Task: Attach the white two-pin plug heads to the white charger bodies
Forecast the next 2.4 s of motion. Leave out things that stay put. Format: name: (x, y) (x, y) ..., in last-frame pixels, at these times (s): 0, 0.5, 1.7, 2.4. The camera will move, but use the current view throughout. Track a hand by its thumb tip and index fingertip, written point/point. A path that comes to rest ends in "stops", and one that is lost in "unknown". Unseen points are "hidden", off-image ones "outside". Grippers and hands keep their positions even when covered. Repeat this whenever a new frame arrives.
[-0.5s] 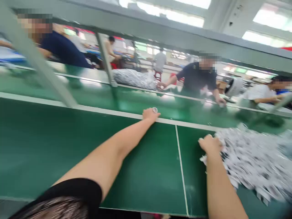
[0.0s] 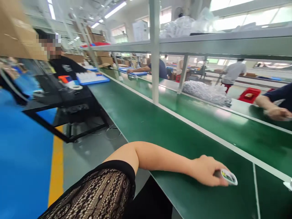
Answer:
white charger body: (227, 176) (217, 181) (210, 170) (211, 171)
left hand: (226, 184)/(229, 176) (215, 195)/(220, 184) (217, 180)/(216, 180) (218, 181)/(217, 179)

